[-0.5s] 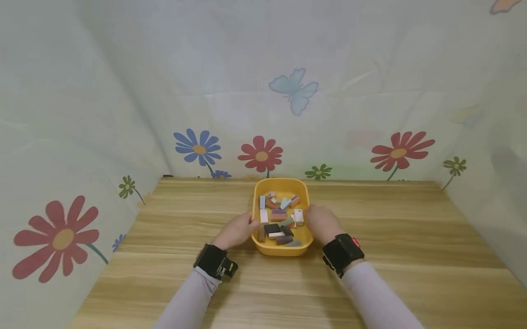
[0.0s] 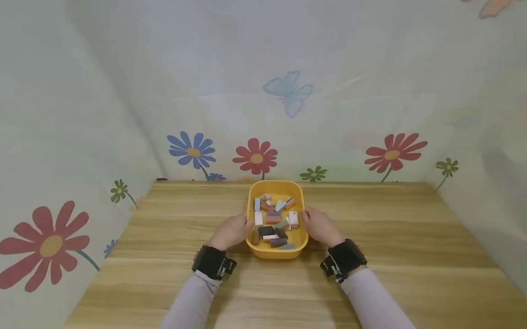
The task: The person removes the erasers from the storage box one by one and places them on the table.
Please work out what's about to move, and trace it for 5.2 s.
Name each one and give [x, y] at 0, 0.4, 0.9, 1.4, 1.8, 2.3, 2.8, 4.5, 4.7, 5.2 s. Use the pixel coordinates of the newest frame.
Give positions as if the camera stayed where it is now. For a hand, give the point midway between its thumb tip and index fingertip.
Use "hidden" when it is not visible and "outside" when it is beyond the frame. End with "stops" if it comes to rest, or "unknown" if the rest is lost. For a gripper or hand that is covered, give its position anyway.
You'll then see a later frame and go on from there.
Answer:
black rectangular eraser: [281, 234] [281, 234] [281, 234] [277, 233] [277, 233] [278, 230] [299, 214] hidden [394, 228] [396, 230]
right hand: [303, 213] [304, 213] [286, 221] [280, 237] [276, 233] [277, 231] [298, 216] unknown

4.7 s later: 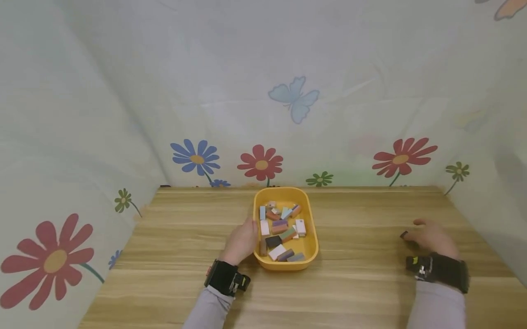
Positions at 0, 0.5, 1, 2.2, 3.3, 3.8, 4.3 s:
orange and dark purple eraser: [285, 255] [285, 255] [285, 255] hidden hidden hidden [336, 206]
right hand: [409, 225] [404, 205] [341, 199] [281, 249] [285, 252] [288, 244] [332, 209]

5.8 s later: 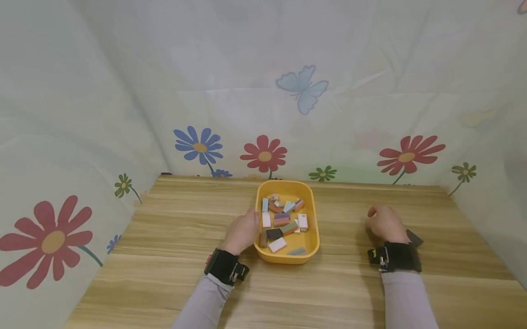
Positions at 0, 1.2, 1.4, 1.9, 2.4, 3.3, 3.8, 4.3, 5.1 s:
gray-blue eraser: [297, 251] [297, 251] [297, 251] hidden hidden hidden hidden [323, 219] [389, 217]
right hand: [369, 218] [322, 200] [304, 210] [288, 239] [287, 246] [292, 250] [294, 247] [317, 222] [383, 223]

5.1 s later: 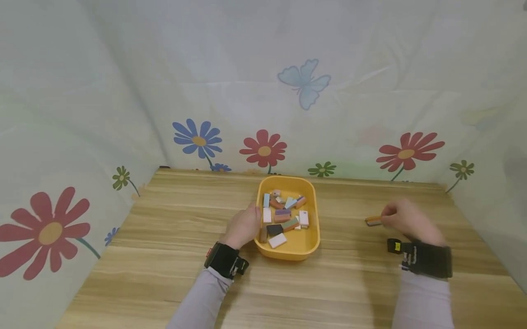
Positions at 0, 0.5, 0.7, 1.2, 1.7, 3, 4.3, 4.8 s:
gray-blue eraser: [388, 213] [385, 236] [385, 238] [389, 236] stops
green and orange eraser: [290, 224] [290, 224] [290, 224] [290, 224] [290, 224] hidden hidden [334, 203]
right hand: [381, 219] [380, 229] [378, 228] [370, 214] [330, 194] [285, 226] [295, 219] [330, 208]

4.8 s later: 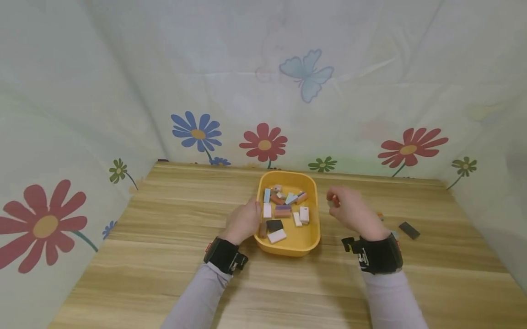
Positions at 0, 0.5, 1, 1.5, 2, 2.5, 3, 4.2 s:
green and orange eraser: [335, 199] [344, 205] hidden hidden hidden hidden [349, 223] [349, 223]
right hand: [330, 204] [342, 210] [343, 215] [343, 217] [340, 203] [321, 204] [292, 224] [285, 236]

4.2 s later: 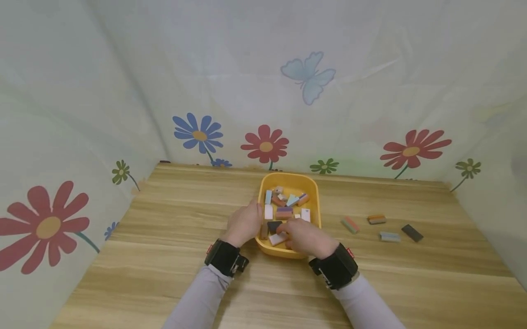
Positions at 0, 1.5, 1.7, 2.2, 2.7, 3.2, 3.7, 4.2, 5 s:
pinkish white rectangular eraser: [277, 239] [281, 240] [281, 239] [283, 239] [307, 220] [332, 200] [350, 201] [355, 206] [350, 210]
right hand: [286, 238] [285, 239] [284, 238] [287, 238] [291, 222] [329, 201] [346, 200] stops

